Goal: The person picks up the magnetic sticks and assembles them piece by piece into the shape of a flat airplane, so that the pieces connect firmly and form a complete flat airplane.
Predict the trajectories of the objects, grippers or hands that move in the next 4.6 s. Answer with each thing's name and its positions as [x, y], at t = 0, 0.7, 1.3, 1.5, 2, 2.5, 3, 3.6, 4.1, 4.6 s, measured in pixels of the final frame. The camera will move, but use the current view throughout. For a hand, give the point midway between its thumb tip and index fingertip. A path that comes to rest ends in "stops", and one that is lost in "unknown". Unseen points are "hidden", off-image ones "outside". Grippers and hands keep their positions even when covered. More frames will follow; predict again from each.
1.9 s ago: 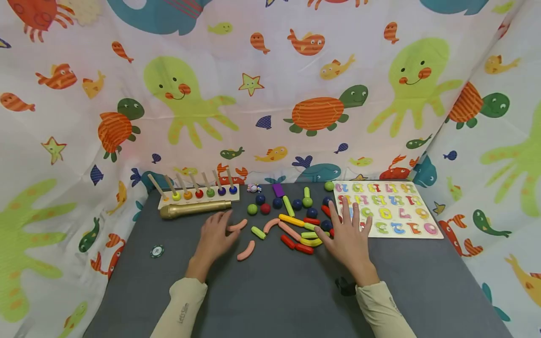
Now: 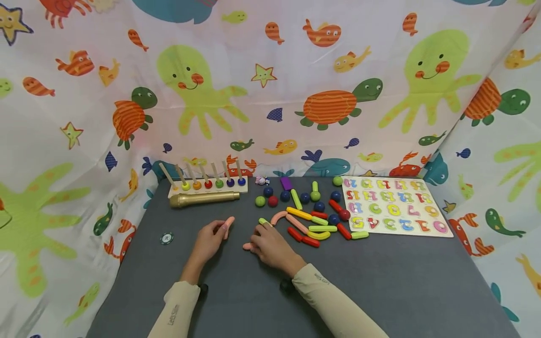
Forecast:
pink curved magnetic stick: [228, 225] [233, 239] [233, 244] [233, 245] [234, 247] [233, 247] [233, 247] [234, 246] [230, 250] [218, 256]
pink curved magnetic stick: [249, 246] [248, 229] [245, 230] [245, 231] [245, 231] [247, 229] [253, 221] [249, 231] [245, 233] [228, 235]
left hand: [230, 223] [236, 232] [236, 237] [235, 238] [237, 240] [236, 240] [236, 240] [236, 239] [237, 237] [224, 241]
right hand: [253, 245] [249, 228] [246, 228] [246, 229] [247, 228] [250, 225] [253, 219] [247, 230] [244, 231] [231, 235]

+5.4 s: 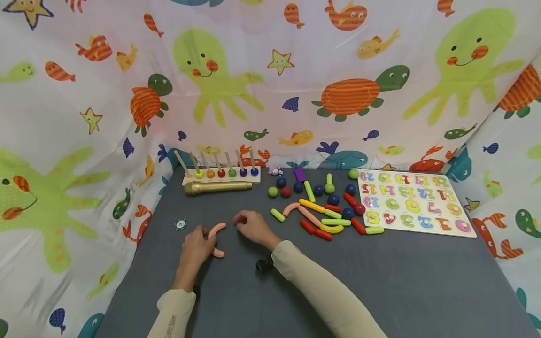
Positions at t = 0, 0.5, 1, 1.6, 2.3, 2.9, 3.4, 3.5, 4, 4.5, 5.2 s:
short lime green magnetic stick: [277, 215] [277, 215] [277, 215] [277, 215] [259, 214] [238, 223] [234, 226] [234, 226] [235, 219] [236, 222] [235, 224]
right hand: [240, 222] [265, 191] [271, 187] [280, 208] [262, 216] [242, 224] [237, 226] [237, 226] [237, 219] [239, 222] [238, 224]

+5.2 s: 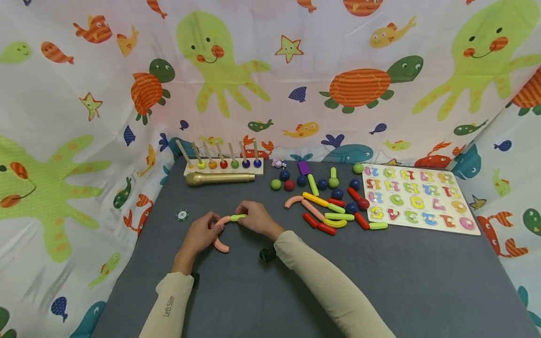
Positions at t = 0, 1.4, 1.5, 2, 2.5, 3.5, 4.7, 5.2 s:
short red magnetic stick: [309, 220] [304, 217] [303, 217] [285, 225] [253, 234] [238, 241] [232, 243] [234, 244]
short red magnetic stick: [325, 228] hidden hidden [300, 228] stops
left hand: [225, 222] [221, 234] [222, 239] [225, 246] [226, 244] [226, 243] [222, 242] [222, 237]
right hand: [240, 217] [305, 219] [304, 219] [289, 220] [260, 230] [245, 240] [239, 243] [256, 213]

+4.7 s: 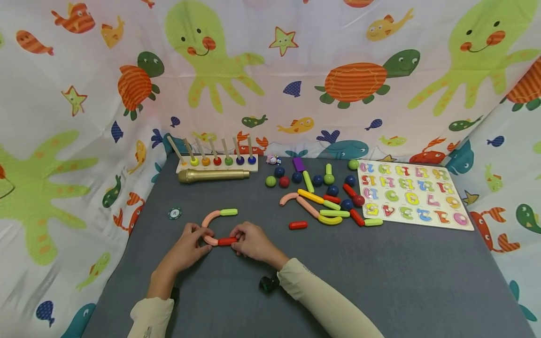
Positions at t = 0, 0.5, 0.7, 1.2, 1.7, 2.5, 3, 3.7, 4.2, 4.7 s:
green magnetic ball: [270, 181] [270, 181] [270, 181] [263, 187] [257, 192] [244, 211] stops
left hand: [216, 241] [216, 236] [212, 224] [228, 213] [232, 214] [232, 213] [236, 213] stops
right hand: [233, 241] [250, 211] [258, 194] [266, 182] [257, 192] [243, 210] [247, 208] [287, 192] [313, 194] [298, 221]

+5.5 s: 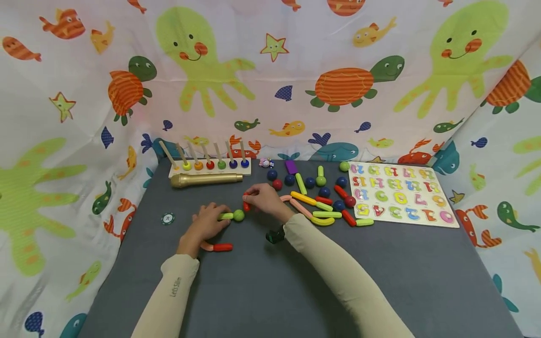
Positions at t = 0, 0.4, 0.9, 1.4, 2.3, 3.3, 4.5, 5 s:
red magnetic ball: [277, 185] [277, 185] [277, 185] [277, 185] hidden [257, 189] [241, 191] [240, 192]
left hand: [233, 216] [233, 216] [234, 217] [234, 214] [241, 209] stops
right hand: [247, 197] [241, 195] [240, 198] [242, 198] [259, 184] [256, 184] [265, 178] [276, 198]

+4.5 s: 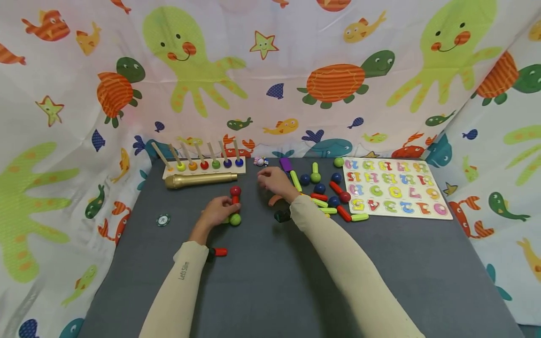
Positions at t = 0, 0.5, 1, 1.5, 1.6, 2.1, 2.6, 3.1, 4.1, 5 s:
pink curved magnetic stick: [275, 199] [274, 200] [270, 197] [266, 175] [265, 174] [260, 177] [247, 182] [246, 184] [248, 190] [247, 189]
left hand: [239, 206] [239, 206] [239, 207] [239, 207] [239, 207] [239, 207] [240, 207] [239, 207] [238, 211] [242, 188]
right hand: [260, 177] [271, 196] [271, 195] [266, 178] [267, 176] [263, 175] [251, 181] [249, 181] [259, 183] [263, 183]

